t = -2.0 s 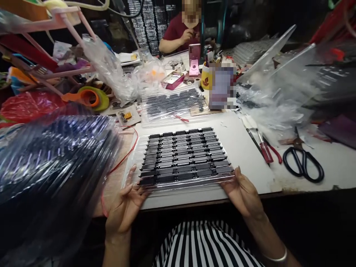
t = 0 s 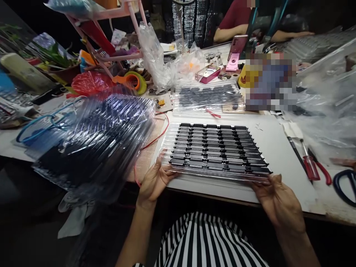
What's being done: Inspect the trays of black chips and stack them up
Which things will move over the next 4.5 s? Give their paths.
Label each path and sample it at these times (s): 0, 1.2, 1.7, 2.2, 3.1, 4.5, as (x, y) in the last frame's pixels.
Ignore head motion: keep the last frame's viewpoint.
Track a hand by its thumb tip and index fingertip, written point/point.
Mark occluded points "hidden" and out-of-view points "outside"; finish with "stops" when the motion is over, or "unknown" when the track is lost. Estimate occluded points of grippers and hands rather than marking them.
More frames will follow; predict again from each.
clear tray of black chips: (216, 151) (218, 145) (218, 143) (208, 156) (206, 162) (214, 159)
left hand: (162, 158)/(167, 148) (152, 148)/(162, 139) (154, 148)/(164, 139) (156, 163)/(158, 153) (172, 194)/(157, 175) (164, 148)/(162, 138)
right hand: (273, 173)/(261, 172) (300, 162)/(266, 167) (298, 159)/(267, 164) (256, 194)/(245, 200) (240, 140)/(234, 134) (256, 172)/(251, 156)

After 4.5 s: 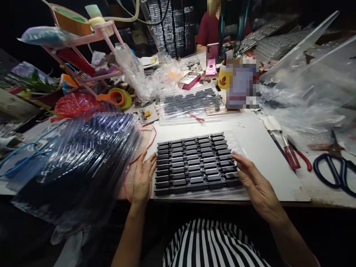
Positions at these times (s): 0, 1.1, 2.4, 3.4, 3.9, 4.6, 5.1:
clear tray of black chips: (197, 165) (199, 164) (202, 164) (203, 168) stops
empty clear ribbed plastic tray: (83, 157) (83, 157) (83, 157) (83, 157) (107, 142) (183, 139) (207, 161)
left hand: (149, 160)/(148, 151) (152, 158)/(150, 147) (160, 159)/(157, 148) (106, 147)/(115, 136) (144, 152)/(148, 149) (139, 159)/(136, 149) (160, 162)/(159, 151)
right hand: (238, 172)/(232, 156) (252, 164)/(240, 147) (253, 164)/(244, 148) unknown

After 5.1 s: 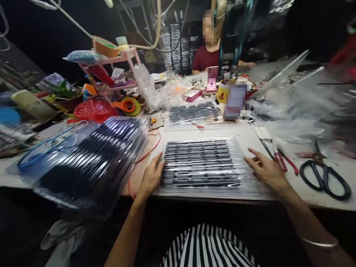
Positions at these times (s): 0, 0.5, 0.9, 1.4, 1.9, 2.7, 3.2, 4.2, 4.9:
clear tray of black chips: (203, 165) (199, 163) (198, 164) (209, 192) (207, 167) (198, 166) (197, 165) (193, 166) (194, 165)
empty clear ribbed plastic tray: (206, 163) (196, 164) (195, 166) (207, 192) (202, 164) (200, 167) (202, 166) (228, 152) (255, 144)
left hand: (164, 160)/(163, 151) (166, 153)/(165, 146) (169, 160)/(166, 151) (151, 192)/(164, 177) (148, 164)/(152, 158) (159, 164)/(157, 156) stops
right hand: (244, 157)/(246, 148) (242, 152)/(239, 143) (243, 162)/(229, 149) (272, 197)/(250, 174) (269, 168)/(263, 161) (241, 165)/(240, 158) (240, 162)/(237, 153) (250, 172)/(244, 158) (265, 174)/(265, 160)

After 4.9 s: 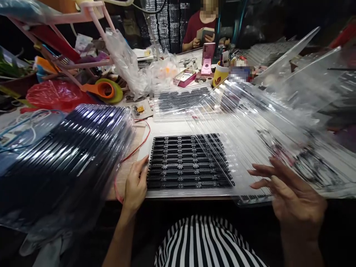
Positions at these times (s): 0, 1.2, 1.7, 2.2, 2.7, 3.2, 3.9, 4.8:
clear tray of black chips: (190, 162) hidden (192, 164) (189, 163) (203, 199) (192, 151) (194, 168) (190, 167)
empty clear ribbed plastic tray: (261, 141) (223, 147) (199, 162) (192, 161) (206, 199) (195, 150) (196, 167) (158, 110)
right hand: (274, 177)/(275, 160) (271, 151)/(273, 136) (236, 148)/(241, 136) (234, 152)/(225, 142) (271, 198)/(250, 179) (270, 158)/(261, 156) (234, 172)/(232, 154) (260, 161)/(259, 141)

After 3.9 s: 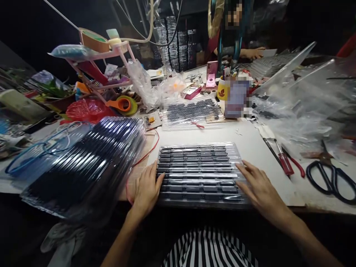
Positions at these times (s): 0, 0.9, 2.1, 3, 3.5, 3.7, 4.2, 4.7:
clear tray of black chips: (199, 174) (195, 173) (195, 173) (195, 173) (195, 173) (195, 173) (192, 172) (191, 173)
empty clear ribbed plastic tray: (201, 172) (166, 120) (102, 150) (94, 146) (85, 144) (175, 147) (197, 172) (196, 172)
left hand: (162, 171)/(157, 161) (127, 170)/(114, 160) (114, 168)/(108, 158) (104, 192)/(62, 190) (102, 199)/(42, 196) (132, 182)/(117, 161) (157, 169)/(155, 159) (161, 164)/(159, 156)
right hand: (238, 178)/(236, 161) (260, 166)/(259, 147) (193, 166)/(189, 155) (188, 164)/(189, 154) (197, 140)/(191, 136) (246, 138)/(230, 132) (261, 175)/(254, 165) (240, 166)/(231, 153)

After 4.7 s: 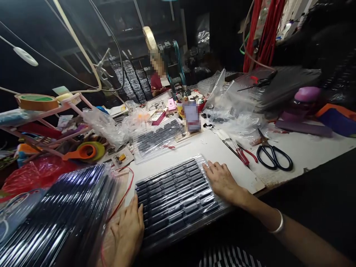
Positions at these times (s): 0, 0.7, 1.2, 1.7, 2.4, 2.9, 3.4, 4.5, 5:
clear tray of black chips: (175, 200) (215, 214) (298, 222) (330, 215) (326, 215) (329, 217) (337, 218) (331, 218) (335, 219)
empty clear ribbed plastic tray: (177, 198) (223, 215) (308, 223) (337, 215) (331, 214) (334, 216) (343, 217) (334, 217) (336, 218)
left hand: (139, 205)/(137, 196) (182, 185)/(176, 172) (301, 232)/(279, 219) (310, 224)/(310, 227) (291, 204)/(287, 203) (292, 205)/(288, 204) (292, 205)/(289, 204) (291, 203)/(287, 203) (292, 204)/(290, 205)
right hand: (212, 174)/(202, 164) (301, 236)/(283, 222) (353, 215)/(349, 210) outside outside outside unknown

